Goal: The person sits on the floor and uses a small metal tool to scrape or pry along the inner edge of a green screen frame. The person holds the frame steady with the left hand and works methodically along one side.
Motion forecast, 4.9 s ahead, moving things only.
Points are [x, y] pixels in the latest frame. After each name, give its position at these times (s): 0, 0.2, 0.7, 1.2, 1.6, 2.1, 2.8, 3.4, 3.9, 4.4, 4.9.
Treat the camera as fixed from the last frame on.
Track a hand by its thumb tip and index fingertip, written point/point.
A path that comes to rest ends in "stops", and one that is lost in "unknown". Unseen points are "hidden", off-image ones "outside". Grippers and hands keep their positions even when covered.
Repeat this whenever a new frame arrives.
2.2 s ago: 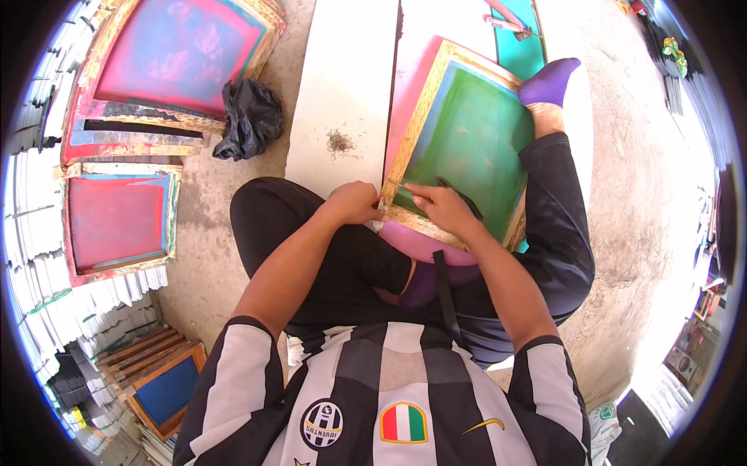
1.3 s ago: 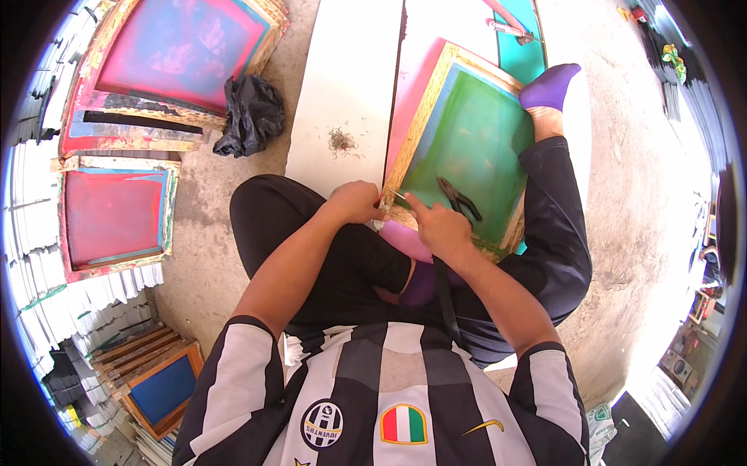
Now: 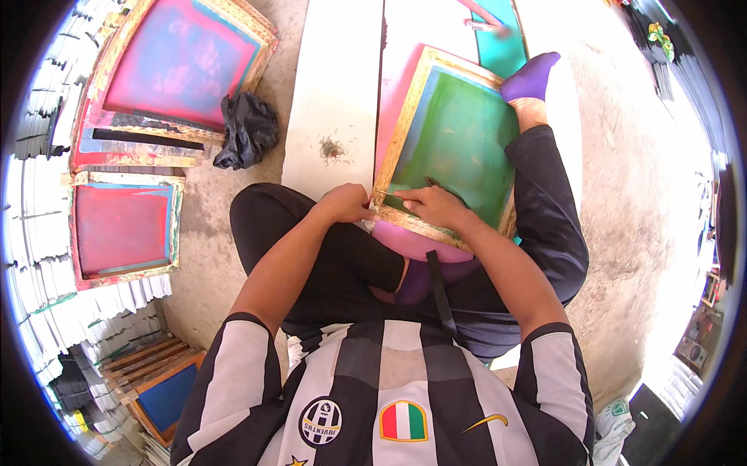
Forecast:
right hand: [406, 204]/[395, 192] [407, 207]/[396, 195] [406, 201]/[398, 201] [419, 198]/[404, 180] [418, 201]/[403, 182] [408, 207]/[399, 185] [420, 197]/[405, 184] [413, 189]/[401, 181] [417, 199]/[405, 183] [414, 207]/[400, 185] [415, 200]/[401, 181]

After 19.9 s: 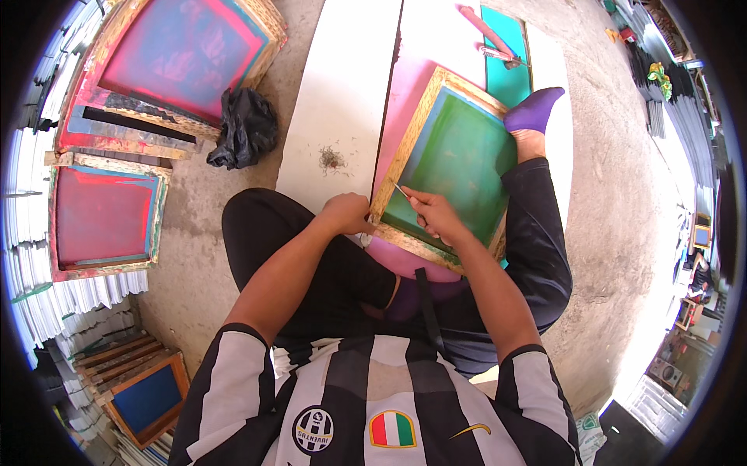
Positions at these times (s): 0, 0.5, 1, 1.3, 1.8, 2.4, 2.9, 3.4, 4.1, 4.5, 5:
small screwdriver with red handle: [410, 199] [398, 202] [397, 201] [399, 204] [400, 206] [394, 212] [390, 211] [392, 212] [392, 210] [392, 216] [391, 221]
right hand: [411, 200]/[403, 188] [408, 218]/[399, 199] [406, 219]/[398, 201] [403, 212]/[396, 196] [402, 216]/[395, 200] [402, 230]/[395, 210] [399, 233]/[393, 213] [398, 231]/[392, 214] [396, 222]/[394, 203] [399, 229]/[392, 210] [400, 239]/[392, 220]

